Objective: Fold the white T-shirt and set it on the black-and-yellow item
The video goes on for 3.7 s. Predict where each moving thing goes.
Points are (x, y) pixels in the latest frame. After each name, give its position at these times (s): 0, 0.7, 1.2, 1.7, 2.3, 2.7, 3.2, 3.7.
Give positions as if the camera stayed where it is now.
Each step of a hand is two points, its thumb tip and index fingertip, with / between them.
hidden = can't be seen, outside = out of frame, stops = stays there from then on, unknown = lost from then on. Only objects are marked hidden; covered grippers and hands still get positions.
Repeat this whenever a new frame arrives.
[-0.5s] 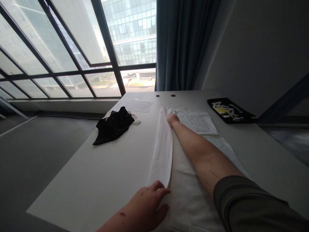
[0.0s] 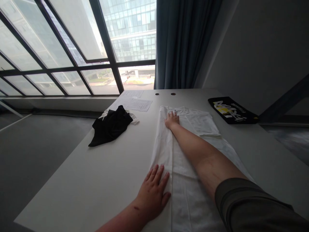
white T-shirt: (193, 148) (187, 139) (190, 143) (194, 150) (197, 159) (198, 161) (201, 161) (201, 160)
left hand: (169, 194)/(170, 174) (164, 176)/(161, 158) (163, 174)/(157, 159) (156, 197)/(155, 176) (151, 205)/(154, 185) (149, 223)/(156, 195) (155, 231)/(160, 230) (187, 230)/(180, 230)
right hand: (165, 118)/(168, 113) (157, 113)/(160, 108) (153, 127)/(157, 121) (151, 130)/(154, 123) (155, 168)/(151, 154) (241, 158)/(232, 154) (242, 160)/(233, 156) (240, 160)/(231, 154)

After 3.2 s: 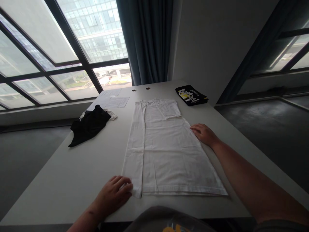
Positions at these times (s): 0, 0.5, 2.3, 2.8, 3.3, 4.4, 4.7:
white T-shirt: (163, 137) (163, 136) (154, 135) (152, 134) (152, 132) stops
left hand: (128, 190)/(132, 188) (149, 182)/(146, 184) (173, 174)/(177, 177) (159, 172)/(163, 164) (161, 168)/(162, 156) (156, 167)/(160, 154) (157, 169)/(160, 154)
right hand: (193, 130)/(189, 129) (192, 130)/(188, 128) (162, 100)/(162, 105) (156, 110)/(157, 107) (153, 108)/(154, 105) (150, 107)/(152, 104) (154, 104)/(157, 101)

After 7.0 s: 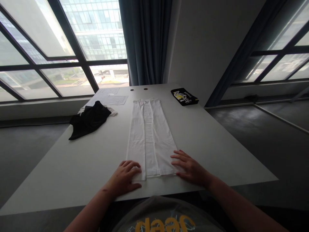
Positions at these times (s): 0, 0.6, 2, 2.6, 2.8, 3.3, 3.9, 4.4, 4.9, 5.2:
left hand: (139, 182)/(140, 172) (143, 175)/(144, 175) (147, 176)/(148, 172) (137, 170)/(140, 160) (133, 165)/(136, 155) (137, 174)/(139, 158) (131, 170)/(136, 165) (129, 168)/(133, 162) (131, 163)/(136, 160) (131, 161)/(136, 159)
right hand: (176, 172)/(171, 164) (162, 175)/(157, 169) (141, 131)/(141, 125) (139, 122)/(141, 116) (135, 122)/(138, 116) (139, 122)/(141, 116) (182, 157)/(174, 154) (177, 167)/(171, 158) (174, 160)/(172, 156) (177, 160)/(172, 159)

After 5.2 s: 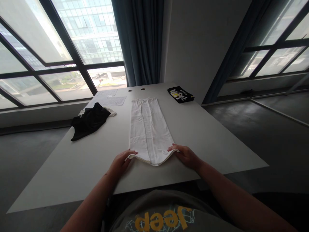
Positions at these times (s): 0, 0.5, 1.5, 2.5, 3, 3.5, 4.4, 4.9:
white T-shirt: (149, 127) (149, 135) (149, 133) (148, 133) (147, 134) (150, 141) stops
left hand: (131, 156)/(136, 155) (125, 153)/(127, 156) (129, 138)/(128, 139) (137, 140)/(133, 134) (138, 139)/(136, 132) (140, 149)/(139, 139) (129, 147)/(130, 145) (132, 127)/(132, 122)
right hand: (174, 152)/(169, 152) (175, 145)/(176, 151) (167, 133)/(168, 133) (155, 143)/(156, 134) (157, 144)/(157, 135) (164, 152)/(161, 142) (172, 142)/(171, 143) (166, 125)/(164, 122)

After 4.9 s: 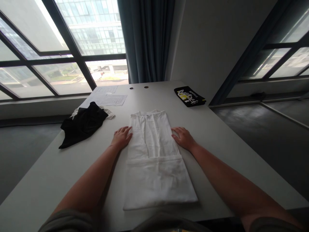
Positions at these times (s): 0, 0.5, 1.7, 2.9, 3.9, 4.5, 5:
white T-shirt: (154, 155) (154, 157) (155, 160) (155, 162) (155, 160) (154, 161) (154, 162)
left hand: (132, 134)/(132, 128) (135, 118)/(135, 115) (128, 143)/(132, 140) (138, 136)/(137, 128) (128, 150)/(130, 143) (130, 205)/(136, 181) (120, 195)/(134, 184)
right hand: (172, 135)/(170, 129) (163, 116)/(162, 113) (178, 140)/(176, 141) (166, 135)/(166, 127) (178, 146)/(175, 146) (184, 203)/(176, 186) (190, 191)/(181, 186)

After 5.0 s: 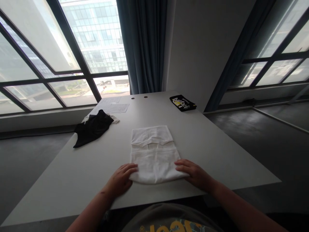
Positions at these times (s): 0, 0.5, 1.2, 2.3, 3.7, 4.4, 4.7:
white T-shirt: (154, 153) (154, 155) (154, 145) (153, 147) (155, 150) (148, 156) (150, 155)
left hand: (126, 181)/(138, 172) (129, 171)/(135, 168) (135, 135)/(134, 138) (139, 136)/(140, 136) (134, 136)/(135, 138) (128, 144)/(129, 143) (145, 141)/(144, 136)
right hand: (184, 174)/(176, 170) (186, 160)/(181, 162) (169, 131)/(170, 133) (162, 136)/(163, 132) (169, 134)/(169, 133) (162, 137)/(163, 137) (160, 138)/(162, 137)

